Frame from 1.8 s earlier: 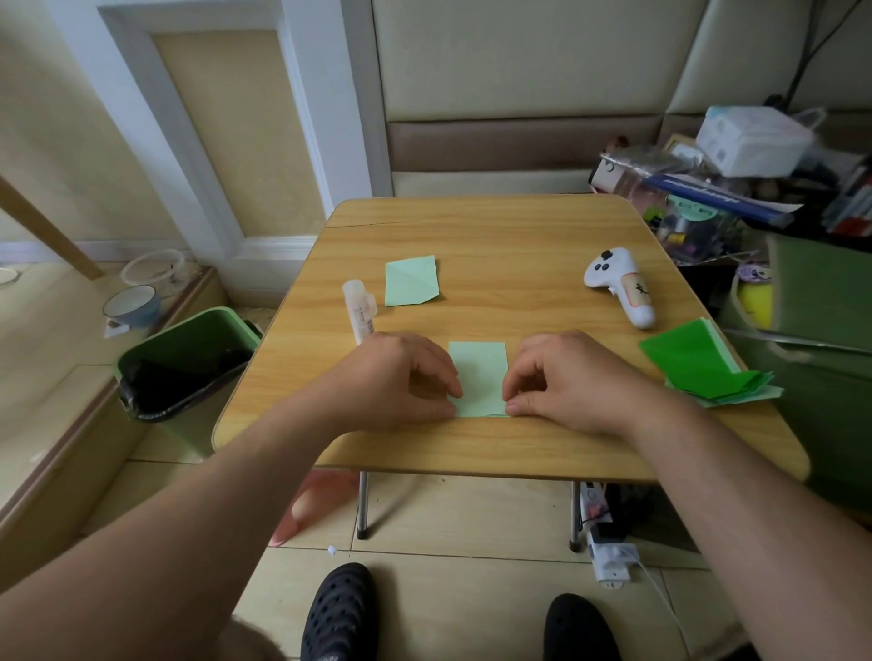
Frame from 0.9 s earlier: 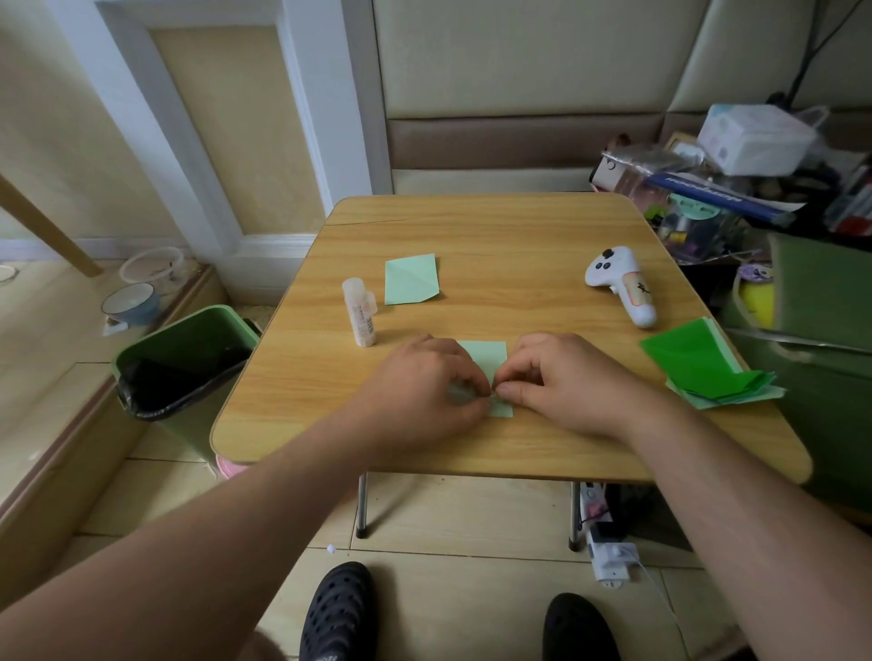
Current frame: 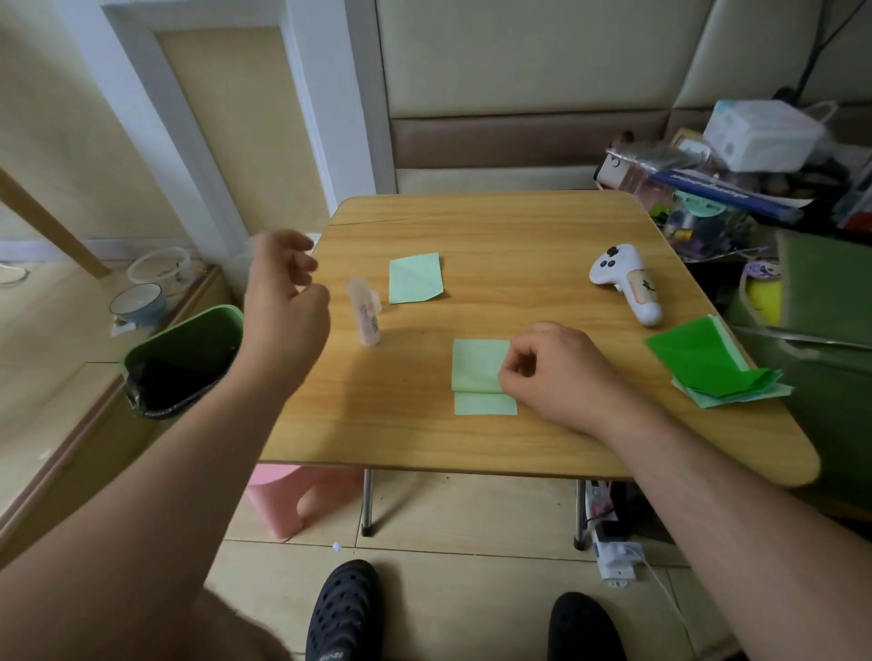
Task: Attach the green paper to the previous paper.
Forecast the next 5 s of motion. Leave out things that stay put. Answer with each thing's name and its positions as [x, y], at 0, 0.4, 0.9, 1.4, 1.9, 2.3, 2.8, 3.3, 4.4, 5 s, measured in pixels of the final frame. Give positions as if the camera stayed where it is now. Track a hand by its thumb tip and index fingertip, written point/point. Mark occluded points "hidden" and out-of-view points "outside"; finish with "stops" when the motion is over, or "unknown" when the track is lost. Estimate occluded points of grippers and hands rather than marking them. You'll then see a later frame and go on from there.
light green paper: [482, 376] [481, 375] [488, 388] [474, 380] [485, 377] [485, 380] [478, 409] [485, 410] [484, 377] [484, 378]
white glue stick: [364, 312] [368, 310] [483, 364] [484, 358] [516, 336] [495, 329] [455, 371] [465, 376] [516, 377] [570, 320]
left hand: [319, 295]/[314, 242] [388, 329]/[371, 316] [497, 390]/[496, 375] [500, 390]/[490, 380] [460, 376]/[465, 364] [453, 365]/[464, 361] [441, 368]/[449, 381] [451, 365]/[463, 367] stops
right hand: [506, 374]/[510, 383] [509, 367]/[511, 379] [492, 365]/[502, 364] [473, 345]/[481, 348] [497, 348]/[505, 319] [478, 331]/[481, 325] [436, 377]/[457, 380] [448, 383]/[464, 382] [500, 383]/[515, 383] [565, 336]/[581, 316]

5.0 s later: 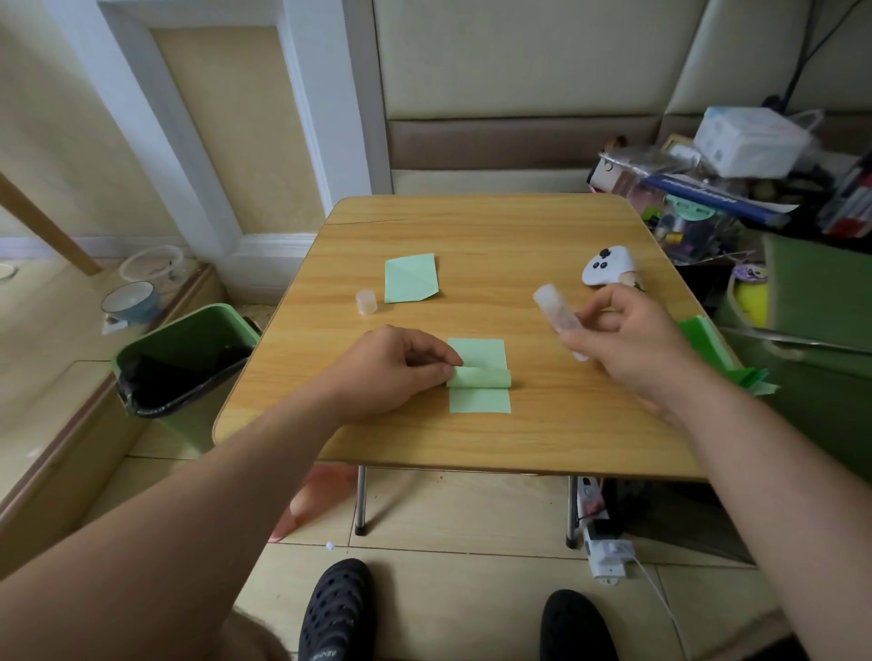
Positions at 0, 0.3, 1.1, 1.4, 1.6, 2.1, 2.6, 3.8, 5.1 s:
left hand: [449, 368]/[458, 364] [453, 368]/[460, 368] [474, 363]/[453, 337] [479, 384]/[453, 347] [479, 391]/[456, 353] [471, 395]/[454, 363] [472, 409]/[458, 362] [453, 336]/[450, 335] [443, 327]/[447, 320]
right hand: [558, 335]/[574, 316] [552, 347]/[557, 319] [502, 339]/[508, 354] [479, 372]/[507, 368] [478, 387]/[511, 377] [494, 407]/[525, 394] [481, 405]/[519, 388] [510, 355]/[499, 339] [514, 356]/[502, 344]

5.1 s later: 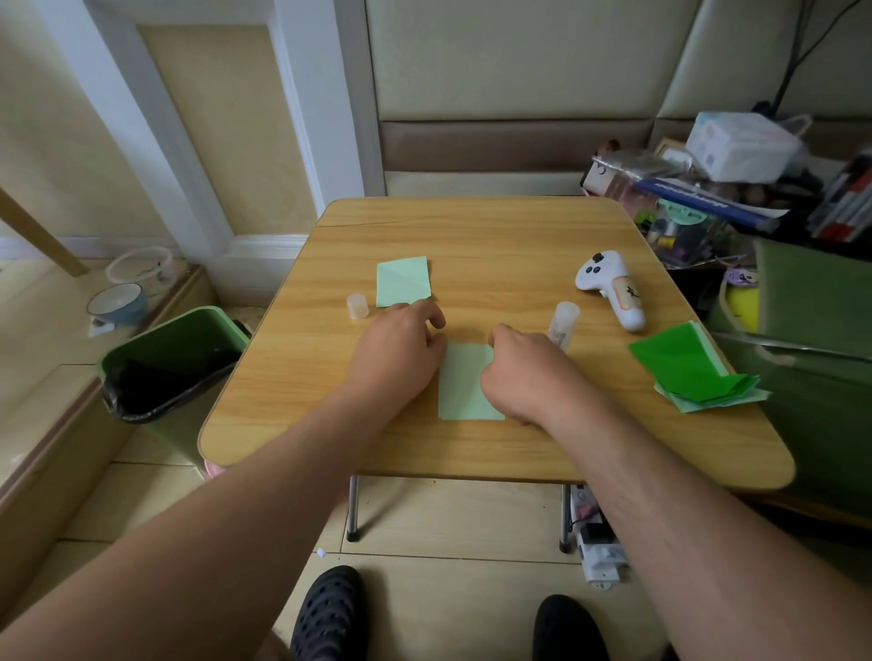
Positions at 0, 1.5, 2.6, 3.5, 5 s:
light green paper: [467, 382] [467, 385] [464, 344] [467, 326] [398, 280]
left hand: [435, 332]/[440, 324] [459, 362]/[464, 351] [464, 360]/[468, 336] [457, 381]/[461, 354] [389, 310]/[376, 278]
right hand: [507, 362]/[495, 350] [483, 354]/[483, 346] [482, 289]/[482, 296] [489, 266]/[494, 256] [441, 313]/[428, 279]

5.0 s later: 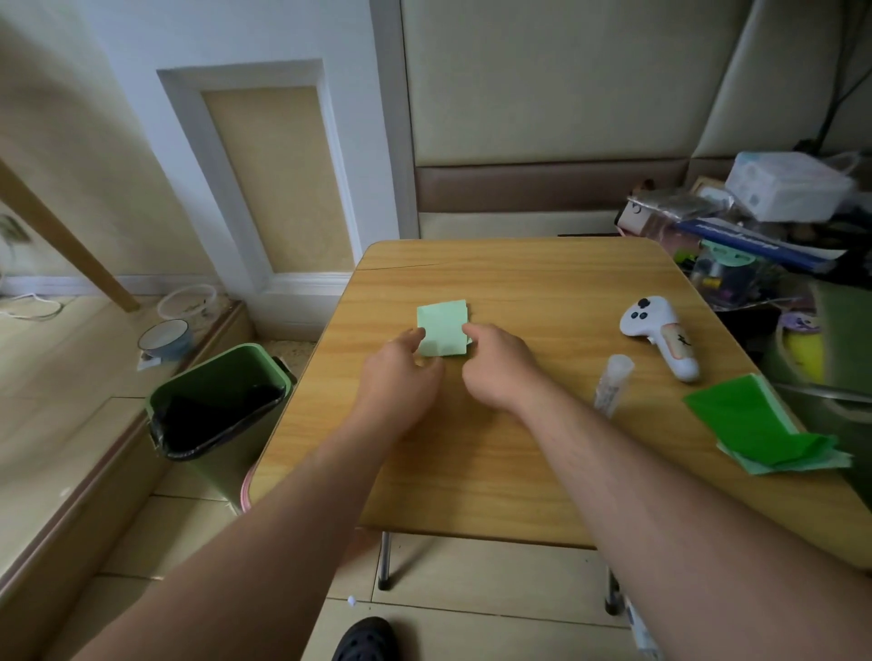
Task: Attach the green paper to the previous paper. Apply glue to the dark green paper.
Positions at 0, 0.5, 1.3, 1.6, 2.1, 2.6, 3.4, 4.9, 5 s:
white glue stick: [612, 386] [613, 384] [615, 380] [531, 352] [444, 356] [448, 366] [447, 357] [516, 359] [527, 359]
dark green paper: [758, 425] [758, 425] [736, 410] [730, 398] [557, 412] [542, 414] [546, 407] [552, 459] [552, 459]
left hand: [433, 357]/[419, 325] [531, 385]/[531, 385] [616, 434]/[630, 401] [537, 390]/[553, 363] [451, 392]/[465, 369] [457, 392]/[469, 386] [530, 388]/[523, 362] [539, 373]/[531, 366] [546, 383]/[549, 374]
right hand: [485, 361]/[470, 325] [584, 342]/[570, 318] [735, 377]/[727, 370] [738, 355]/[722, 344] [563, 372]/[562, 359] [603, 364]/[594, 356] [560, 373]/[555, 380] [535, 372]/[537, 354] [543, 360]/[538, 355]

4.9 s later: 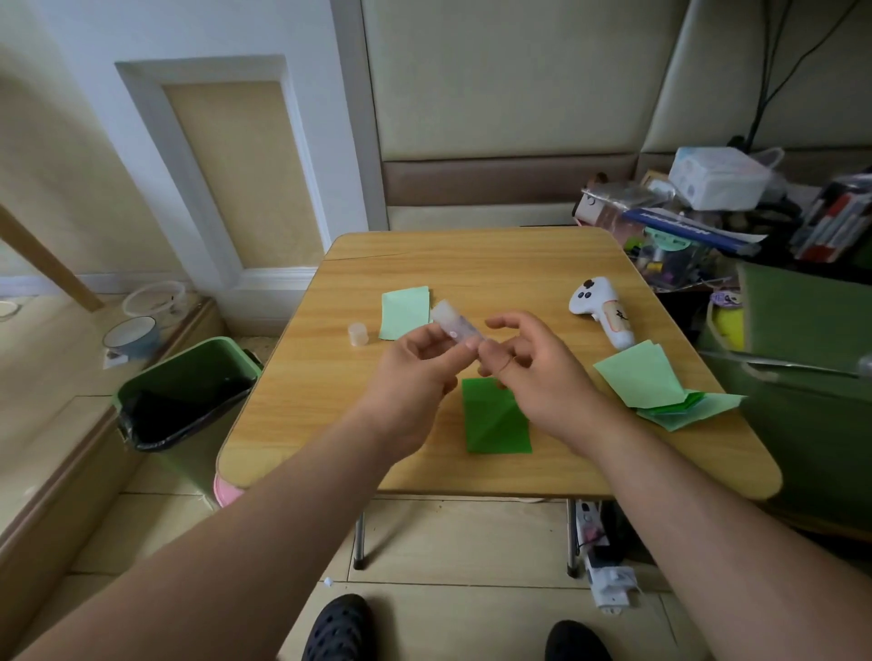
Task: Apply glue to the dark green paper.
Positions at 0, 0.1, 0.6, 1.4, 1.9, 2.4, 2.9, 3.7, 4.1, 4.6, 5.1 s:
white glue stick: [459, 327] [467, 326] [534, 332] [470, 350] [473, 353] [496, 345] [491, 352] [477, 352] [519, 348] [475, 354] [514, 353]
left hand: [483, 342]/[478, 337] [489, 349]/[492, 343] [488, 411]/[442, 395] [475, 396]/[417, 384] stops
right hand: [478, 339]/[483, 326] [487, 330]/[484, 327] [539, 306]/[531, 329] [461, 341]/[473, 353] [469, 338]/[470, 350] [492, 336]/[499, 349] [483, 344]/[493, 355] [469, 343]/[481, 355] [507, 338]/[523, 347] [467, 342]/[476, 356] [502, 341]/[515, 348]

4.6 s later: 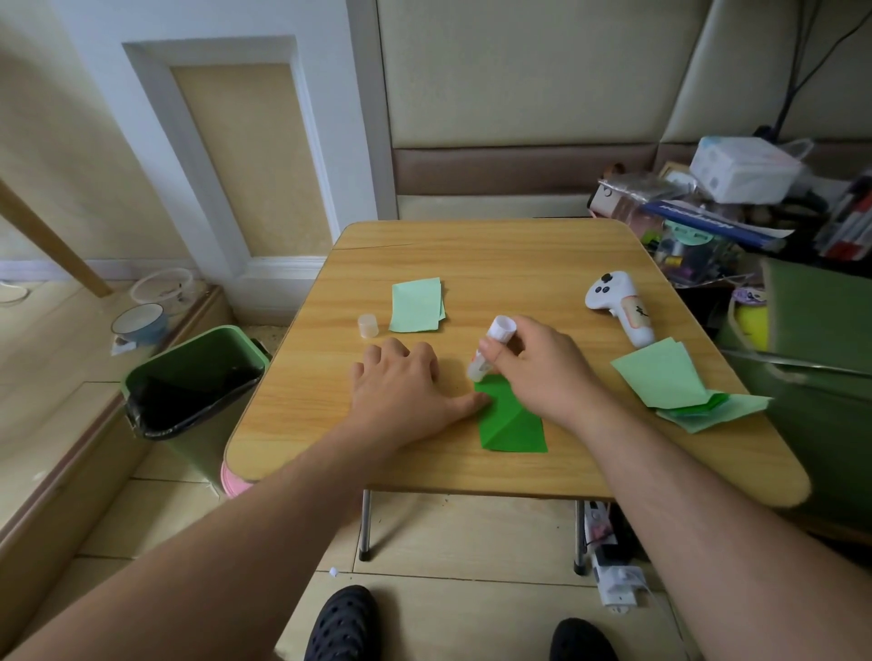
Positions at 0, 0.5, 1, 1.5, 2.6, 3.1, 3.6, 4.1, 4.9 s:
white glue stick: [490, 349] [531, 349] [491, 353] [536, 351] [512, 340] [532, 354] [489, 359] [533, 356] [481, 357]
left hand: [486, 396]/[431, 381] [487, 396]/[432, 380] [487, 396]/[427, 378] [484, 400]/[445, 387] [487, 417]/[463, 378] [488, 420]/[464, 379] [492, 426]/[462, 380] [492, 427]/[464, 380] [484, 437]/[447, 383]
right hand: [482, 336]/[490, 350] [519, 336]/[531, 343] [478, 347]/[497, 357] [525, 356]/[534, 359] [499, 337]/[515, 348] [519, 353]/[534, 359] [475, 363]/[492, 366] [521, 357]/[538, 361] [467, 359]/[488, 361]

